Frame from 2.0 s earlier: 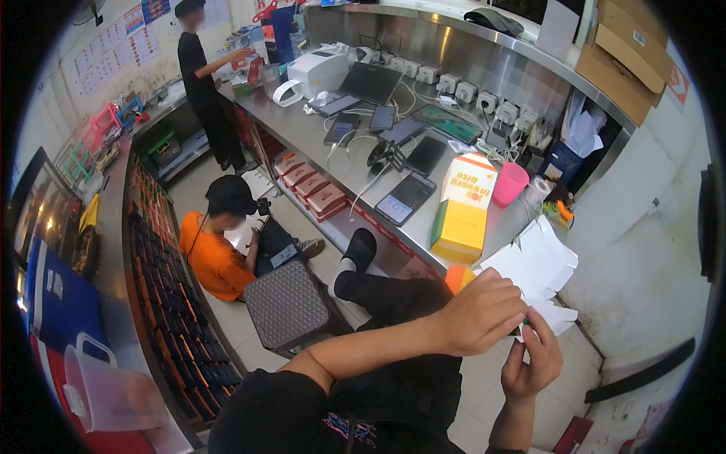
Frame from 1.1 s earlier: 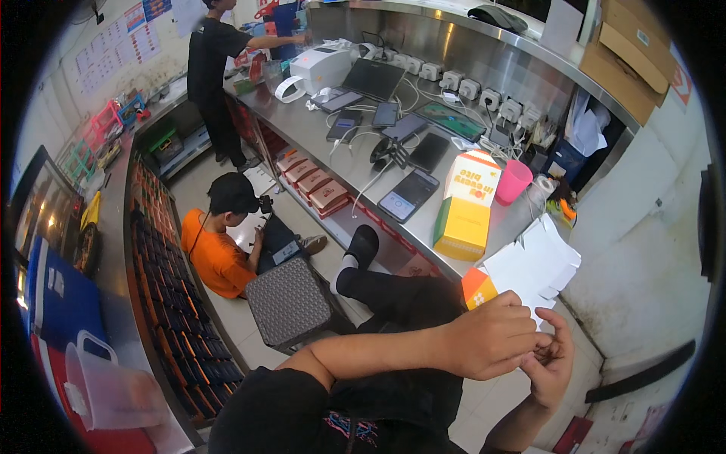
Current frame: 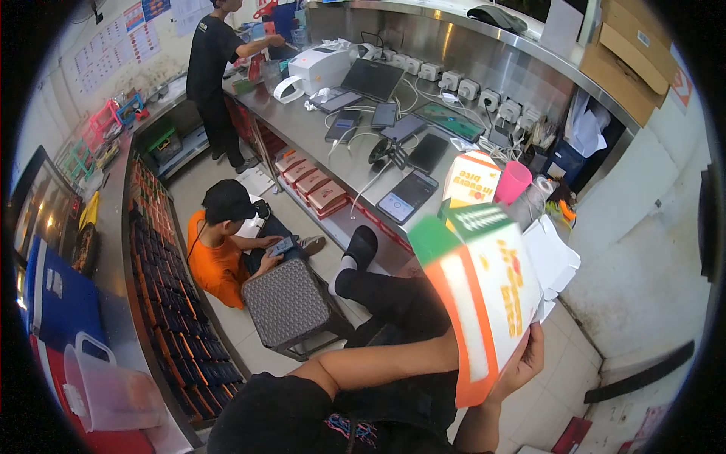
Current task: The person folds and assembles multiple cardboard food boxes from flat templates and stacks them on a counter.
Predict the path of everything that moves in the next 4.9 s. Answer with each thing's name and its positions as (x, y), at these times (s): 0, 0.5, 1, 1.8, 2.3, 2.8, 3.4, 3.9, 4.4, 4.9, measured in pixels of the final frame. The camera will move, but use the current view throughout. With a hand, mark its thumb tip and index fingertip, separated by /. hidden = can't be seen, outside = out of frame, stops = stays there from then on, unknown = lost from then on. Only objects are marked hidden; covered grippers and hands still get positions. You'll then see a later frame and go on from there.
yellow and white printed cardboard food box: (482, 301) (472, 298) (465, 303) (499, 304) (448, 369) (447, 363) (446, 357) (442, 363) (427, 314) (420, 301)
left hand: (521, 332)/(529, 315) (511, 351)/(523, 334) (511, 345)/(522, 326) (490, 309)/(500, 304) (472, 311)/(496, 295) (450, 317)/(479, 307) (463, 325)/(468, 318) (468, 332)/(470, 322) (462, 312)/(459, 304) (465, 323)/(471, 314)
right hand: (523, 330)/(528, 311) (531, 330)/(530, 318) (501, 327)/(515, 314) (490, 339)/(505, 320) (481, 344)/(479, 350) (496, 339)/(498, 332) (491, 338)/(486, 337) (486, 337)/(481, 337) (476, 332)/(479, 325) (474, 330)/(476, 326)

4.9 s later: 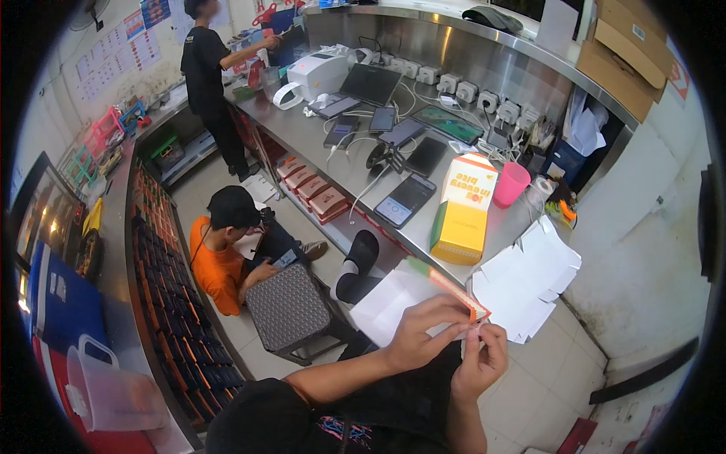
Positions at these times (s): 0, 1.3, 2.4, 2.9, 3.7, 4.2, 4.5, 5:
yellow and white printed cardboard food box: (414, 304) (443, 351) (467, 325) (457, 331) (457, 350) (438, 289) (440, 274) (452, 297)
left hand: (459, 326)/(465, 317) (439, 334)/(464, 312) (450, 346)/(448, 340) (442, 350)/(440, 345) (455, 365)/(451, 348) (436, 337)/(408, 269) (437, 318)/(406, 254) (447, 335)/(428, 272)
right hand: (470, 333)/(471, 328) (452, 358)/(450, 344) (457, 354)/(464, 350) (447, 359)/(448, 355) (450, 361)/(461, 328) (448, 354)/(472, 326) (438, 350)/(441, 347) (448, 344)/(452, 343)

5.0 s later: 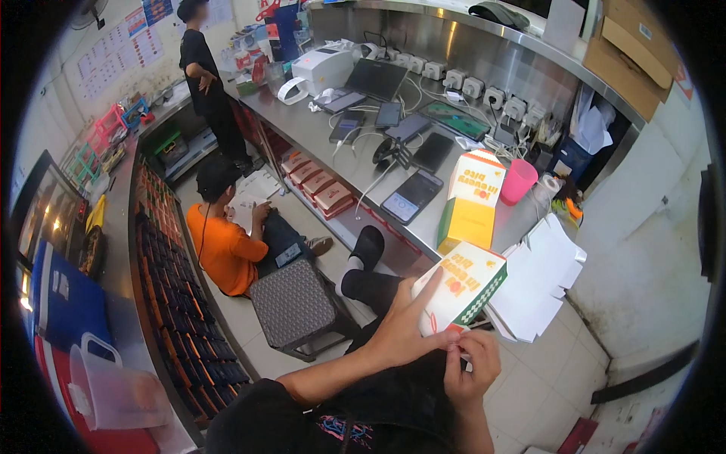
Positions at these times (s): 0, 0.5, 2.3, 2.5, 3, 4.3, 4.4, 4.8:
yellow and white printed cardboard food box: (459, 295) (455, 295) (408, 304) (412, 307) (416, 313) (419, 315) (416, 309) (424, 260)
left hand: (454, 333)/(435, 269) (449, 329)/(424, 268) (449, 329)/(455, 322) (445, 326)/(447, 319) (441, 326)/(442, 314) (440, 323)/(443, 315) (440, 320)/(441, 312) (389, 298)/(385, 279)
right hand: (455, 343)/(459, 342) (455, 343)/(456, 341) (449, 332)/(462, 312) (459, 328)/(462, 312) (460, 323)/(461, 308) (457, 325)/(458, 317) (449, 324)/(451, 312) (424, 350)/(426, 315)

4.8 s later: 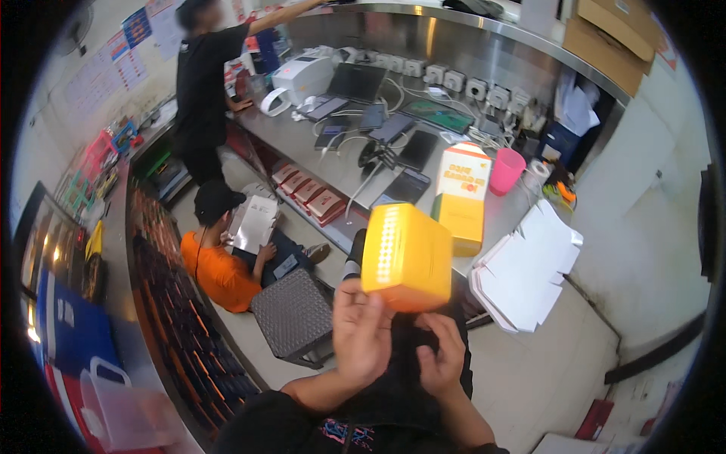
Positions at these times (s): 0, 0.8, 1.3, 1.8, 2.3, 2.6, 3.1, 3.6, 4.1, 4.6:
yellow and white printed cardboard food box: (408, 259) (452, 280) (460, 278) (458, 211) (455, 212) (460, 215) (457, 208) (484, 207) stops
yellow and white printed cardboard food box: (525, 267) (525, 267) (525, 267) (525, 267) (525, 267) (525, 267) (525, 267) (530, 269) (545, 259) (525, 287)
left hand: (379, 300)/(372, 281) (420, 306)/(407, 275) (450, 278)/(442, 239) (449, 195)/(441, 187) (451, 204)/(433, 192) (457, 204)/(438, 187) (447, 200)/(426, 183) (490, 325)/(491, 292) (490, 330)/(494, 299) (464, 265)/(486, 270)
right hand: (420, 348)/(420, 313) (455, 317)/(464, 302) (464, 277)/(483, 250) (468, 196)/(473, 185) (464, 186)/(477, 164) (448, 187)/(454, 176) (503, 318)/(514, 288) (521, 288)/(525, 292) (549, 257)/(546, 267) (456, 337)/(476, 299)

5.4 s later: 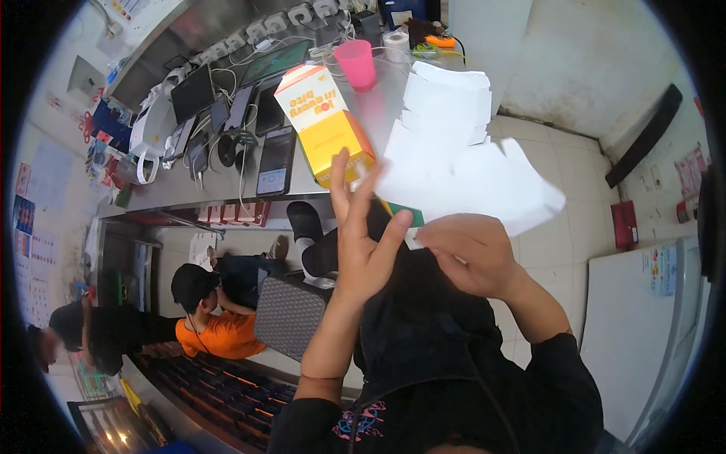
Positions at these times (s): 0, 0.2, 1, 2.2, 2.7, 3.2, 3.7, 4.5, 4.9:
yellow and white printed cardboard food box: (476, 193) (479, 192) (464, 197) (320, 236) (314, 224) (317, 193) (391, 272) (395, 291) (395, 289)
left hand: (405, 210)/(379, 164) (414, 198)/(406, 200) (453, 243)/(448, 242) (385, 215)/(375, 195) (372, 218)/(360, 206) (371, 229)/(361, 201) (366, 271)/(360, 251) (367, 248)/(372, 231) (394, 244)/(389, 238)
right hand: (436, 252)/(429, 240) (448, 247)/(444, 240) (460, 249)/(460, 232) (423, 217)/(422, 198) (418, 216)/(413, 202) (399, 238)/(407, 190) (395, 239)/(405, 251) (415, 238)/(408, 238) (417, 240)/(408, 239)

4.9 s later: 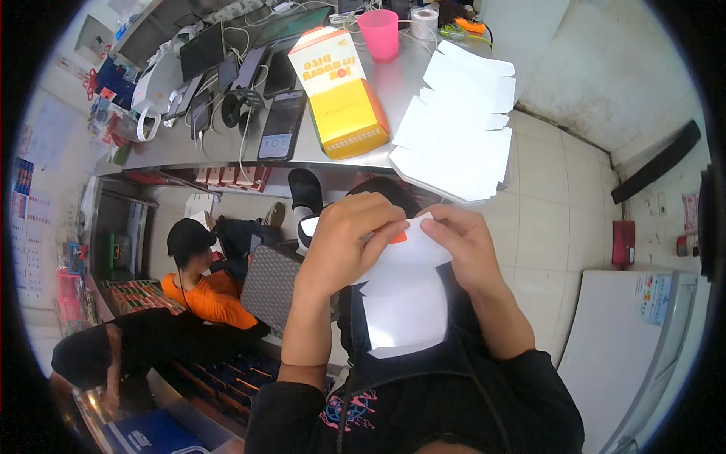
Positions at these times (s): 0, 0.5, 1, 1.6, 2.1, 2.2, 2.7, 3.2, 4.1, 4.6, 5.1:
yellow and white printed cardboard food box: (397, 276) (401, 264) (395, 274) (392, 272) (383, 251) (368, 238) (368, 254) (375, 242) (405, 270) (426, 261) (436, 254)
left hand: (401, 227)/(396, 221) (404, 230)/(403, 223) (403, 232)/(403, 227) (397, 224)/(395, 222) (383, 220)/(371, 212) (372, 222)/(363, 217) (383, 236)/(379, 228) (328, 263)/(340, 251) (384, 264)/(395, 241) (408, 296)/(406, 285) (423, 295)/(409, 282)
right hand: (425, 226)/(416, 224) (418, 229)/(413, 224) (423, 235)/(418, 232) (418, 228)/(416, 223) (415, 233)/(412, 223) (404, 235)/(402, 225) (398, 233)/(397, 226) (423, 237)/(449, 171) (407, 281)/(403, 269) (431, 291)/(420, 285) (420, 292)/(413, 281)

